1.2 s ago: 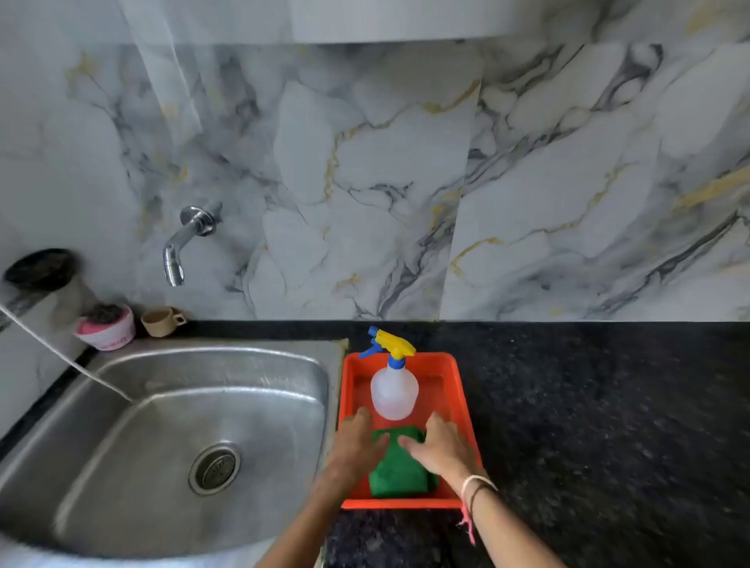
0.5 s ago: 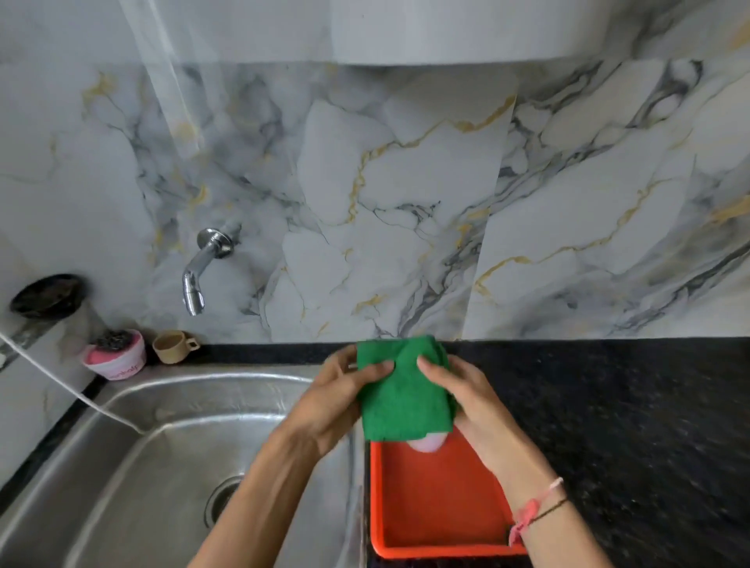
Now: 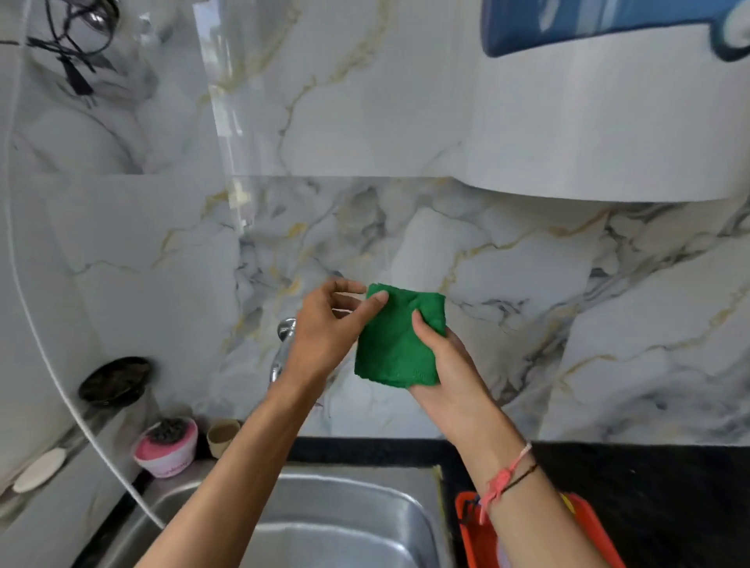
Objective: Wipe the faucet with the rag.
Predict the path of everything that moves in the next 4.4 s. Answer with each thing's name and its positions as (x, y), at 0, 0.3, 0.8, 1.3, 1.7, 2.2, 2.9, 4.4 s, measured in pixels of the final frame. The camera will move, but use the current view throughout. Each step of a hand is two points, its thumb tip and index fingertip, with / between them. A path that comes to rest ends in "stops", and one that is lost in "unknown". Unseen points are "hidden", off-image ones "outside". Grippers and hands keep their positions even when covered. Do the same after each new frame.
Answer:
green folded rag: (398, 336) (358, 343) (279, 338) (275, 378) (283, 363) (267, 334) (267, 358) (300, 354)
left hand: (382, 291)/(368, 290) (253, 256)/(241, 234) (257, 272)/(248, 238) stops
right hand: (409, 313)/(393, 305) (359, 336)/(364, 323) (310, 342)/(279, 330) (279, 379)/(272, 371) (288, 364)/(281, 356) (246, 339)/(273, 333) (254, 377)/(275, 327) (288, 314)/(314, 330)

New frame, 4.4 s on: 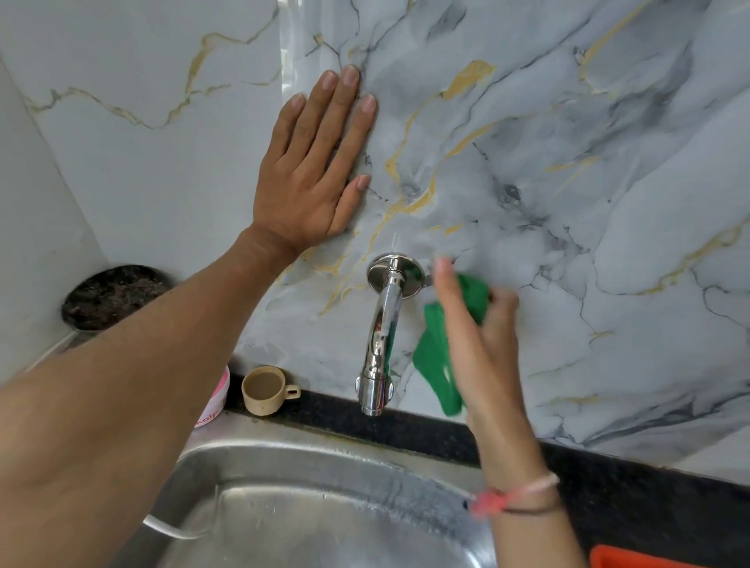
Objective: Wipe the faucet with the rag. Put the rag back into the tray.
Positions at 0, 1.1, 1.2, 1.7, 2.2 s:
green folded rag: (446, 342) (430, 314) (379, 285) (439, 352) outside
left hand: (358, 166)/(357, 87) (359, 164)/(357, 87) (360, 166)/(357, 87) (360, 160)/(360, 90) outside
right hand: (436, 259)/(454, 290) (423, 321)/(417, 268) (393, 298)/(361, 253) (428, 337)/(427, 316) outside

